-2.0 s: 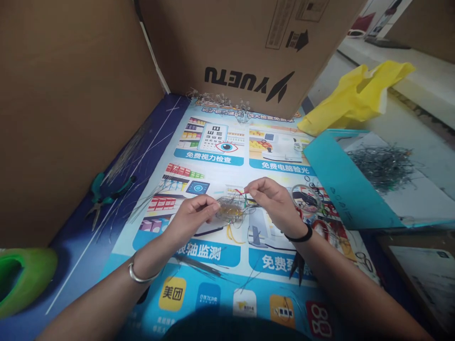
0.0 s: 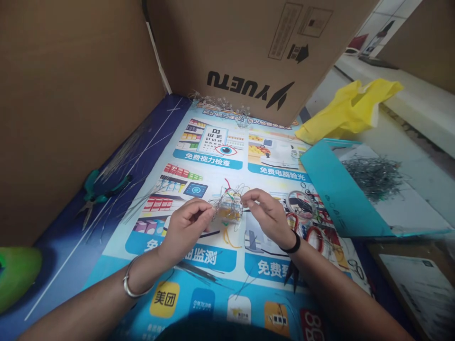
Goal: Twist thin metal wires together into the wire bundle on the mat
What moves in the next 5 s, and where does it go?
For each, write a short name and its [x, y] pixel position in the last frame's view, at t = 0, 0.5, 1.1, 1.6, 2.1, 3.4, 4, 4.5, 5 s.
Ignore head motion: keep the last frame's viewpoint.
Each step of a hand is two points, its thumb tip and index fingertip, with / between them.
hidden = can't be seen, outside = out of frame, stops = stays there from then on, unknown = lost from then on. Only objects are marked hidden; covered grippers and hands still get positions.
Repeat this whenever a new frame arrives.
left hand: [212, 210]/[214, 216] [210, 209]/[212, 215] [210, 210]/[213, 215] [211, 209]/[212, 216] [208, 208]/[209, 212] [203, 199]/[205, 201] [203, 199]/[205, 201] [206, 201]/[207, 203] [206, 201]/[206, 202]
right hand: [249, 200]/[242, 201] [250, 200]/[244, 202] [250, 197]/[246, 202] [249, 202]/[246, 207] [247, 205]/[244, 208] [246, 209]/[242, 212] [246, 210]/[241, 213] [244, 213]/[240, 215] [244, 215]/[239, 217]

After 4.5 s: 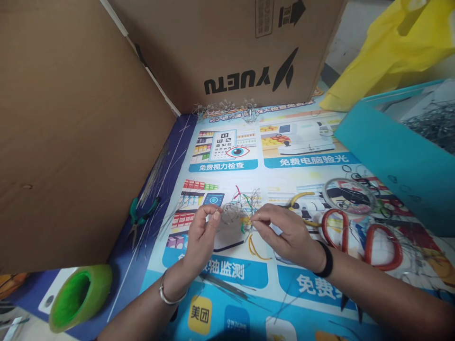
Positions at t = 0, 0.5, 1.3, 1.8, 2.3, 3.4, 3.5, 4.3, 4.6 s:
tangled thin metal wire bundle with colored ties: [238, 208] [238, 208] [238, 211] [236, 213] [236, 218] [246, 223] [248, 221] [245, 220] [247, 215]
left hand: [217, 213]/[220, 215] [217, 213]/[220, 214] [216, 214]/[219, 216] [217, 213]/[219, 218] [219, 216]/[222, 223] [234, 229]/[237, 236] [237, 232]/[242, 235] [229, 232]/[236, 223] [237, 243]/[250, 234]
right hand: [257, 223]/[252, 225] [257, 225]/[251, 228] [257, 222]/[252, 225] [256, 223]/[252, 226] [251, 227]/[249, 230] [251, 244]/[241, 253] [252, 243]/[241, 252] [248, 244]/[239, 244] [243, 240]/[249, 244]

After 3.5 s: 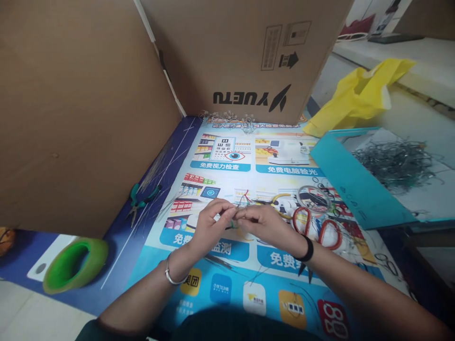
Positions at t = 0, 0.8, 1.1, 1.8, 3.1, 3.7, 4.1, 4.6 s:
left hand: [232, 211]/[235, 214] [225, 212]/[232, 205] [230, 222]/[242, 213] [230, 217]/[236, 212] [234, 218]/[237, 219] [229, 218]/[231, 220] [225, 217]/[225, 221] [227, 210]/[222, 208]
right hand: [242, 221]/[233, 227] [240, 220]/[232, 221] [236, 216]/[240, 221] [242, 214]/[245, 220] [250, 211]/[253, 219] [251, 208]/[254, 221] [253, 215]/[248, 223] [242, 227]/[234, 228]

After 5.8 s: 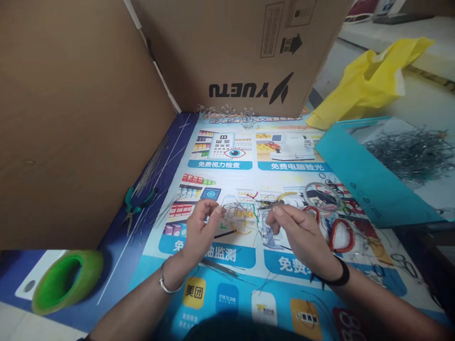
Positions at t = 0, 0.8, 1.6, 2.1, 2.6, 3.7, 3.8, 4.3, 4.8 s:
tangled thin metal wire bundle with colored ties: [243, 210] [244, 211] [245, 214] [246, 212] [247, 213] [252, 214] stops
left hand: [219, 208]/[218, 207] [219, 209]/[221, 207] [221, 209]/[224, 210] [219, 208]/[224, 205] [220, 214]/[230, 219] [224, 218]/[239, 215] [224, 219]/[239, 216] [227, 221]/[240, 218] [236, 224]/[235, 219]

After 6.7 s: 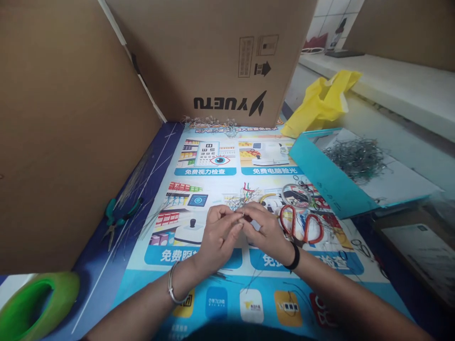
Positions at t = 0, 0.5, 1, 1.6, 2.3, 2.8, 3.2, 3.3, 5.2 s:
left hand: [237, 224]/[244, 214] [231, 223]/[232, 214] [222, 212]/[228, 213] [230, 216]/[234, 213] [224, 207]/[223, 210] [224, 207]/[224, 209] [229, 217]/[237, 213] [232, 218]/[237, 217] unknown
right hand: [243, 220]/[236, 214] [245, 216]/[239, 215] [244, 214]/[241, 216] [241, 217]/[238, 221] [240, 217]/[240, 223] [240, 217]/[241, 223] [241, 221]/[239, 225] [240, 221]/[237, 225] [245, 218]/[247, 222]

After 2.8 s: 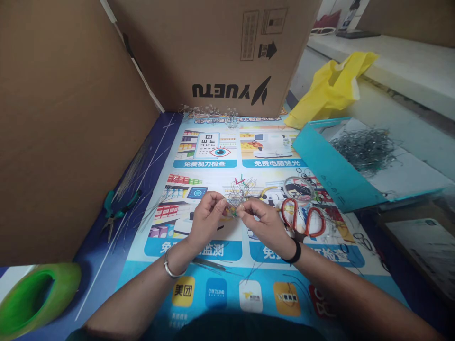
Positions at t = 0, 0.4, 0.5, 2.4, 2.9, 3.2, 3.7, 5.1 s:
tangled thin metal wire bundle with colored ties: [238, 194] [239, 192] [235, 194] hidden [222, 184] [231, 186] [230, 185] [238, 188]
left hand: [225, 200]/[224, 202] [230, 211]/[238, 206] [232, 212]/[238, 211] unknown
right hand: [241, 211]/[242, 217] [242, 215]/[240, 219] [241, 215]/[238, 218] [246, 211]/[248, 215] [232, 212]/[230, 216] [236, 210]/[235, 210] [237, 222]/[234, 227] [237, 205]/[233, 210]

